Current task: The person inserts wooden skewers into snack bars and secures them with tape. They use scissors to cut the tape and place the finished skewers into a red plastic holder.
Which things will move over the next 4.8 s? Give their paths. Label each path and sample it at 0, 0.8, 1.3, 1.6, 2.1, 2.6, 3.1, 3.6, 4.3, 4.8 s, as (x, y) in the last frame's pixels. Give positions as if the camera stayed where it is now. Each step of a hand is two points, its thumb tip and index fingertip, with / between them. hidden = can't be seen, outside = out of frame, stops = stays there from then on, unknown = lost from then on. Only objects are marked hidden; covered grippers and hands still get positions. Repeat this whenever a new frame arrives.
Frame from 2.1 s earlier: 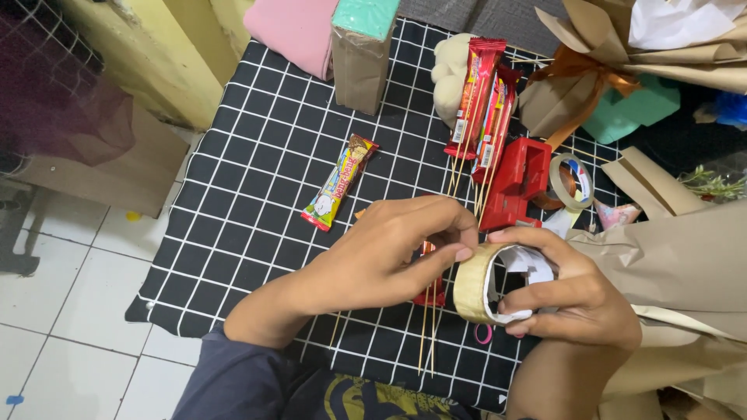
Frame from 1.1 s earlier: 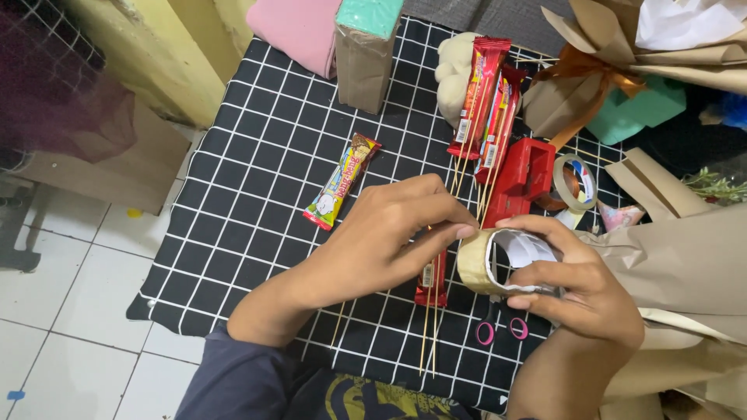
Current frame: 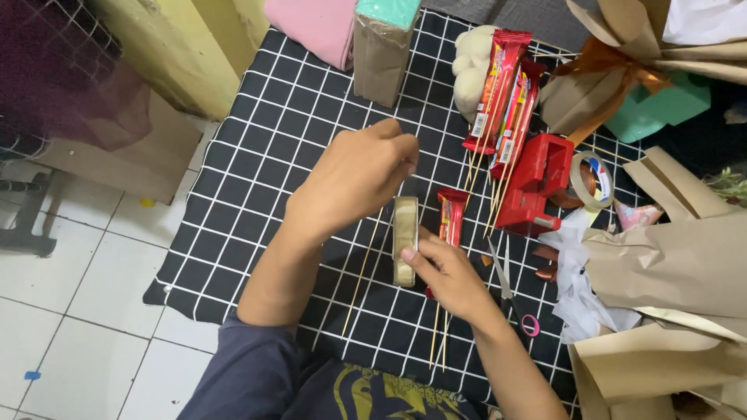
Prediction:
squashed roll of clear tape: (405, 241) (412, 249) (410, 248) (406, 251) (404, 251) (397, 252) (396, 253) (396, 246) (406, 229) (408, 218)
pink and black scissors: (510, 292) (510, 292) (510, 292) (499, 299) (518, 299) (467, 246) (453, 238) (450, 229) (456, 209) (455, 183)
left hand: (402, 161)/(408, 163) (394, 208)/(424, 178) (413, 197)/(424, 199) (426, 197)/(424, 201) (431, 202)/(428, 202) (427, 204)/(430, 204) (427, 207)/(432, 209) (427, 195)/(429, 198) (413, 208)/(433, 118) (409, 200)/(426, 110)
right hand: (410, 257)/(406, 261) (448, 276)/(443, 258) (490, 335)/(513, 300) (503, 333)/(516, 295) (555, 345)/(542, 293) (521, 266)/(495, 235) (508, 252)/(480, 226) (506, 243)/(479, 223) (494, 226)/(472, 200) (479, 203)/(470, 171)

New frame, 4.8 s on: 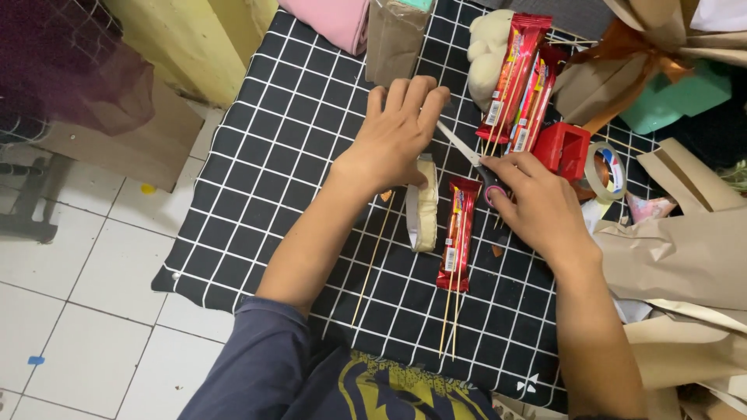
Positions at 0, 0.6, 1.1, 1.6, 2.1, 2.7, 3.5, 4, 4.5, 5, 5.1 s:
pink and black scissors: (480, 167) (525, 297) (532, 295) stops
left hand: (421, 187)/(442, 94) (474, 227)/(495, 130) (482, 313)/(504, 247) (470, 314)/(475, 262) (425, 276)/(425, 236) (449, 291)/(450, 248) (450, 288)/(450, 245) (448, 286)/(453, 262) (449, 278)/(449, 264) (450, 277)/(448, 269) (451, 278)/(448, 270)
right hand: (493, 190)/(484, 158) (525, 333)/(527, 322) (538, 307)/(537, 282) (493, 273)/(494, 271) (536, 274)/(531, 278) (470, 262)/(475, 265) (459, 259)/(473, 268) (458, 258)/(475, 268) (470, 259)/(471, 261) (458, 262)/(464, 249) (450, 265)/(464, 248)

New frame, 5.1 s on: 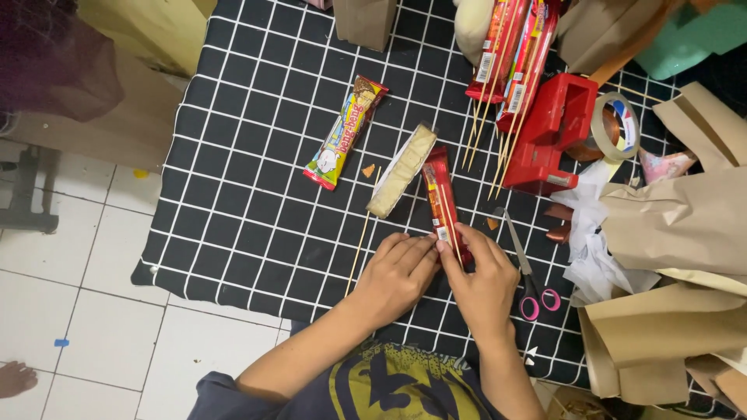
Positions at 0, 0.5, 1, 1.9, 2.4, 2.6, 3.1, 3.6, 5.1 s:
squashed roll of clear tape: (402, 170) (402, 170) (402, 170) (402, 170) (402, 170) (402, 170) (402, 170) (402, 170) (456, 235)
red snack bar with skewers: (442, 205) (441, 204) (442, 209) (443, 214) (504, 196) (533, 98) (528, 28) (512, 105) (512, 105)
left hand: (441, 259)/(438, 251) (436, 263)/(435, 250) (433, 260)/(436, 251) (425, 260)/(427, 251) (428, 267)/(431, 255) (431, 267)/(435, 256) (429, 267)/(432, 260) (423, 268)/(429, 266) (424, 272)/(450, 228)
right hand: (441, 244)/(455, 225) (439, 248)/(442, 236) (444, 254)/(456, 263) (436, 252)/(453, 248) (496, 232)/(520, 193) (493, 146)/(558, 109) (498, 82)/(529, 56) (550, 93)/(576, 67) (498, 224)/(494, 205)

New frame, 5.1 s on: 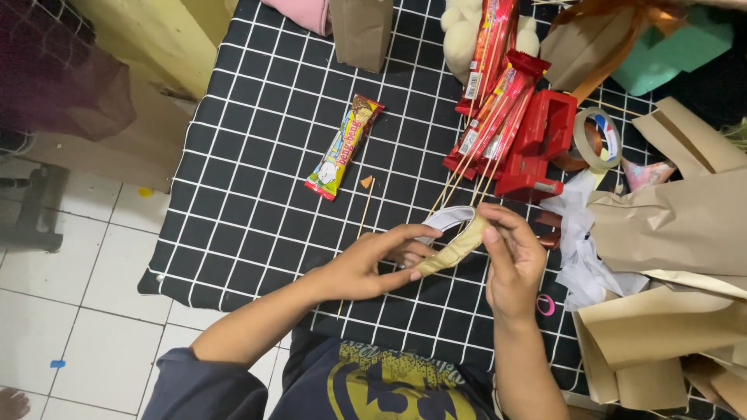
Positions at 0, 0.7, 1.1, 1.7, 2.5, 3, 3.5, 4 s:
squashed roll of clear tape: (449, 240) (414, 287) (412, 285) (428, 303) stops
pink and black scissors: (543, 297) (543, 297) (543, 297) (543, 297) (543, 297) (543, 297) (518, 281) (506, 306)
left hand: (419, 274)/(442, 231) (442, 279)/(437, 218) (439, 260)/(438, 223) (447, 273)/(453, 254) (444, 290)/(462, 245) (441, 288)/(457, 241) (436, 296)/(458, 241) (434, 296)/(459, 245)
right hand: (488, 228)/(484, 210) (441, 250)/(441, 246) (446, 254)/(443, 250) (452, 253)/(450, 250) (451, 244)/(453, 236) (510, 246)/(524, 217) (516, 315)/(531, 278) (531, 344)/(520, 306)

